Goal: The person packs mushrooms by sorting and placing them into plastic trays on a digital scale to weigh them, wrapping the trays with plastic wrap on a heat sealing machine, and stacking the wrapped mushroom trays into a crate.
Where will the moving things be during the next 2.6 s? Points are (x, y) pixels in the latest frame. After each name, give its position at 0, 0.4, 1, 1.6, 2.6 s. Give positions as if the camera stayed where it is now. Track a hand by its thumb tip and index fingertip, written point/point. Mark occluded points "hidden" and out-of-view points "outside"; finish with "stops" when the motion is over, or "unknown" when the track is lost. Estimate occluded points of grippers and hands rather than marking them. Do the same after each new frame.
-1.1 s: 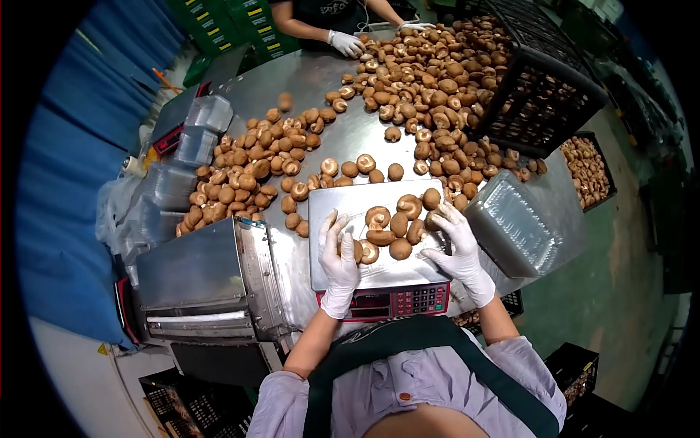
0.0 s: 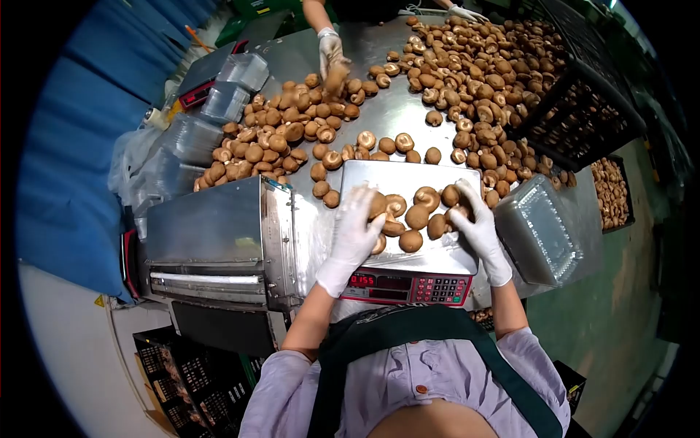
oval brown mushroom: (376, 205) (360, 211) stops
large brown mushroom: (318, 172) (318, 172) (321, 165) (421, 181) (493, 195)
left hand: (382, 215)/(369, 186) (343, 199)/(340, 185) (327, 171)/(313, 159) (399, 207)/(393, 172) (426, 248)/(439, 235)
right hand: (450, 214)/(458, 185) (454, 218)/(464, 190) (470, 214)/(480, 192) (465, 217)/(473, 194) (467, 207)/(480, 187)

